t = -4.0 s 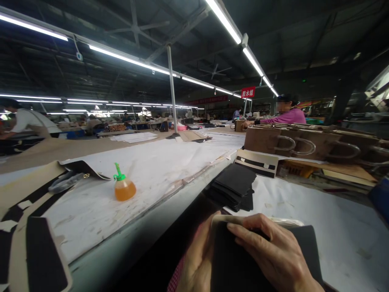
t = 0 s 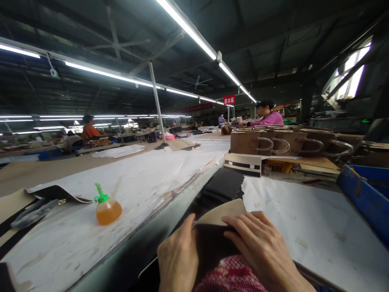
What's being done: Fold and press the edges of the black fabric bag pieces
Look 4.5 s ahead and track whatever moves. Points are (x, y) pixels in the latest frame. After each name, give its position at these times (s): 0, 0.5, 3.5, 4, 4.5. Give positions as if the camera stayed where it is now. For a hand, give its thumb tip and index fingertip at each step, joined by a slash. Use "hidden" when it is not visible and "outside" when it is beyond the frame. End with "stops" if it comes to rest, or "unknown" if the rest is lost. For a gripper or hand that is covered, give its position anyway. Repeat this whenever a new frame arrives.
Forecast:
black fabric bag panel with beige backing: (213, 235) (218, 243) (249, 265) (242, 262) (222, 253)
left hand: (188, 228)/(193, 214) (191, 241)/(200, 228) unknown
right hand: (229, 227)/(224, 224) (248, 218)/(248, 223) (249, 233)/(252, 228) (237, 225)/(226, 220) (237, 219)/(244, 232)

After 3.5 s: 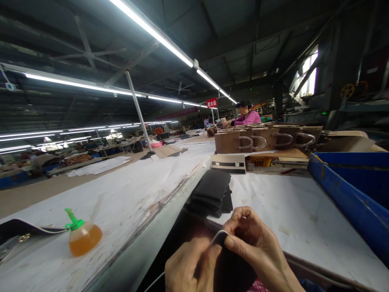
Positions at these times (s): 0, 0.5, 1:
black fabric bag panel with beige backing: (225, 268) (215, 267) (200, 261)
right hand: (224, 235)/(228, 228) (211, 229)/(202, 226) (215, 222)/(224, 233)

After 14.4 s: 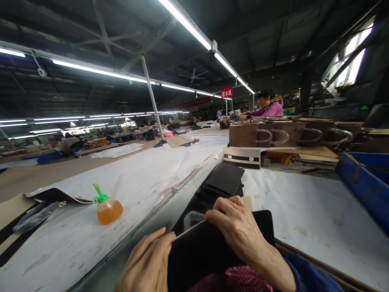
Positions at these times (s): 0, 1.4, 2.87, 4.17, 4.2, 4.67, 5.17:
black fabric bag panel with beige backing: (210, 247) (227, 250) (240, 247) (245, 250) (246, 250) (248, 247) (222, 256)
left hand: (170, 243)/(179, 233) (194, 249)/(208, 233) (212, 232)/(225, 219) unknown
right hand: (212, 216)/(208, 222) (249, 205)/(252, 213) (249, 204)/(253, 215) (255, 216)/(264, 233) (255, 217)/(265, 235) (253, 218)/(255, 230) (224, 235)/(217, 241)

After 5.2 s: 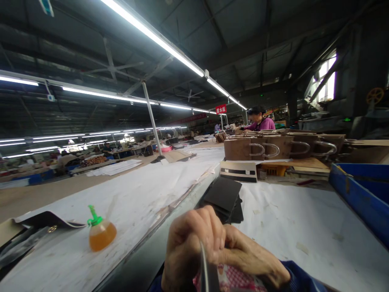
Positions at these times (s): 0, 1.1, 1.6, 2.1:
black fabric bag panel with beige backing: (208, 272) (214, 263) (248, 257) hidden
right hand: (211, 251)/(208, 260) (210, 259)/(218, 253) (293, 242)/(293, 248) (266, 190)/(266, 189)

